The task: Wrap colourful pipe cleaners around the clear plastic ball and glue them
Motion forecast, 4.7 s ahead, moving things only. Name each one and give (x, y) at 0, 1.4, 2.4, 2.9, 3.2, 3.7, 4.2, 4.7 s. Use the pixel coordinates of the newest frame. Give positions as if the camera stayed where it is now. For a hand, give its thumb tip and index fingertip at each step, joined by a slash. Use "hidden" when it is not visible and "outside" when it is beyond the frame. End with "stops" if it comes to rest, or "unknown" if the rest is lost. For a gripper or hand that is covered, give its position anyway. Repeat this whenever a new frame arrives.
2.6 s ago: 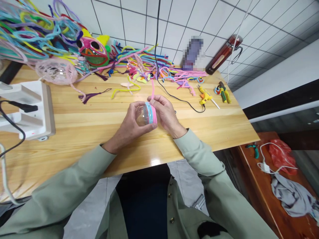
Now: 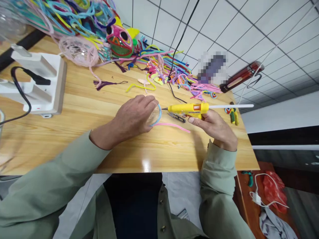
clear plastic ball with blue and pink bands: (153, 114) (153, 115) (153, 115) (152, 112) (154, 110) (155, 109) (154, 108) (160, 114)
pink pipe cleaner: (168, 125) (168, 126) (168, 125) (173, 122) (180, 118) (185, 120) (177, 109) (178, 105)
yellow hot glue gun: (190, 110) (186, 110) (188, 112) (222, 103) (216, 112) (221, 115) stops
left hand: (147, 122)/(157, 108) (148, 120)/(157, 109) (147, 121)/(159, 109) (154, 119)/(160, 101) (159, 119)/(161, 94) (163, 122)/(159, 93) (163, 122)/(153, 93) (166, 131)/(159, 101)
right hand: (186, 120)/(184, 116) (185, 122)/(183, 119) (185, 122)/(184, 120) (215, 106)/(217, 111) (213, 111)/(214, 114) (185, 106)/(184, 102) (170, 119)/(170, 111) (173, 110)/(169, 108)

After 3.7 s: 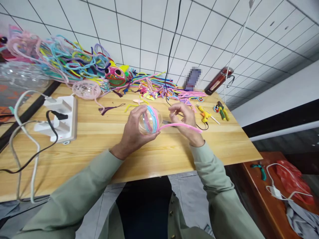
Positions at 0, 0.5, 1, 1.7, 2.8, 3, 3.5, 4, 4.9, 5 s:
clear plastic ball with blue and pink bands: (150, 121) (148, 120) (155, 124) (157, 128) (154, 122) stops
pink pipe cleaner: (174, 125) (166, 117) (167, 114) (162, 116) (157, 120) stops
left hand: (158, 130)/(149, 109) (159, 130)/(146, 109) (162, 137)/(152, 114) (162, 139)/(156, 117) (159, 133)/(150, 113) (159, 134)/(151, 114) (161, 137)/(153, 115) (161, 136)/(152, 114) (160, 140)/(149, 110) (160, 139)/(149, 110)
right hand: (173, 114)/(172, 111) (161, 126)/(161, 120) (161, 119)/(160, 118) (160, 115)/(160, 108) (154, 127)/(154, 116) (156, 127)/(154, 117) (158, 123)/(158, 119) (157, 122)/(156, 116) (156, 132)/(154, 113) (156, 137)/(153, 113)

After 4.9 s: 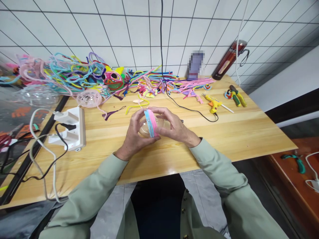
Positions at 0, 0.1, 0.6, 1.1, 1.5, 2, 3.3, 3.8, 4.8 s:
clear plastic ball with blue and pink bands: (151, 124) (150, 124) (151, 124) (151, 124) (150, 123) (151, 124) (145, 129) (146, 123) (146, 123)
pink pipe cleaner: (154, 122) (153, 122) (154, 122) (153, 123) (151, 121) (151, 124) (144, 133) (150, 123) (150, 121)
left hand: (160, 139)/(144, 110) (160, 139)/(145, 110) (157, 146)/(147, 111) (157, 140)/(147, 112) (154, 134)/(146, 113) (146, 121)/(149, 114) (144, 123)/(145, 113) (153, 128)/(148, 111) (156, 127)/(148, 112)
right hand: (152, 133)/(149, 112) (152, 137)/(149, 112) (151, 138)/(149, 113) (155, 123)/(148, 113) (153, 131)/(147, 111) (151, 128)/(146, 115) (151, 140)/(140, 120) (149, 124)/(149, 116) (151, 119)/(153, 119)

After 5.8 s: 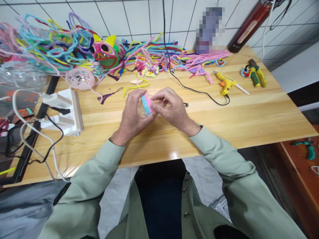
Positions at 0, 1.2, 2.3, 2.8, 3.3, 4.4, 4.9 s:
clear plastic ball with blue and pink bands: (147, 105) (147, 102) (143, 100) (143, 100) (142, 98) (144, 98) (145, 99)
pink pipe cleaner: (150, 104) (150, 101) (143, 106) (140, 105) (141, 104) (141, 98) (140, 97)
left hand: (158, 113)/(147, 91) (157, 121)/(136, 82) (138, 94)/(143, 92) (137, 92)/(142, 94) (135, 89)/(144, 88) (145, 99)/(136, 89) (145, 103)/(136, 89)
right hand: (148, 105)/(150, 101) (150, 110)/(153, 90) (150, 103)/(153, 90) (147, 108)/(151, 91) (150, 104)/(153, 91) (145, 108)/(151, 93) (143, 111)/(152, 93)

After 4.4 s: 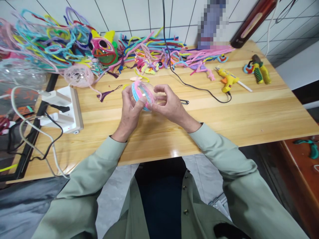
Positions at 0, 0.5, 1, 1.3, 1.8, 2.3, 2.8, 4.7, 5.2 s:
clear plastic ball with blue and pink bands: (144, 96) (144, 96) (143, 95) (144, 95) (142, 95) (143, 93) (143, 96) (139, 97) (127, 89)
pink pipe cleaner: (140, 95) (139, 94) (140, 93) (140, 93) (139, 92) (141, 91) (145, 94) (142, 94) (128, 96)
left hand: (144, 96)/(135, 86) (144, 100)/(135, 86) (143, 99)/(134, 85) (143, 99)/(134, 86) (142, 101)/(133, 82) (147, 107)/(130, 80) (152, 113)/(134, 84) (150, 106)/(131, 85) (106, 82)/(135, 85)
right hand: (144, 105)/(150, 90) (142, 108)/(151, 90) (142, 110)/(152, 90) (141, 110)/(152, 89) (142, 111)/(152, 88) (145, 110)/(154, 86) (144, 114)/(148, 82) (235, 82)/(235, 91) (202, 80)/(206, 76)

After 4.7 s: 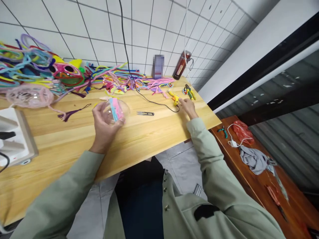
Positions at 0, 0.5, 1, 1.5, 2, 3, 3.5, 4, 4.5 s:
clear plastic ball with blue and pink bands: (115, 112) (104, 106) (105, 108) (103, 113) (104, 113) (108, 112) (109, 112) (111, 112) (113, 110)
pink pipe cleaner: (118, 110) (105, 112) (105, 117) (110, 122) (108, 123) (109, 122) (110, 122) (112, 121) (112, 118)
left hand: (126, 118)/(108, 103) (87, 101)/(110, 102) (86, 103)/(114, 103) (85, 105)/(109, 106) (90, 104)/(110, 104) (91, 104)/(112, 101) (88, 105)/(112, 102) (93, 106)/(116, 103) (94, 106)/(117, 104)
right hand: (180, 99)/(181, 104) (161, 98)/(163, 96) (120, 128)/(114, 112) (124, 132)/(118, 106) (124, 129)/(118, 111) (123, 124)/(122, 111) (124, 123)/(120, 114) (123, 124)/(121, 114) (127, 116)/(118, 115)

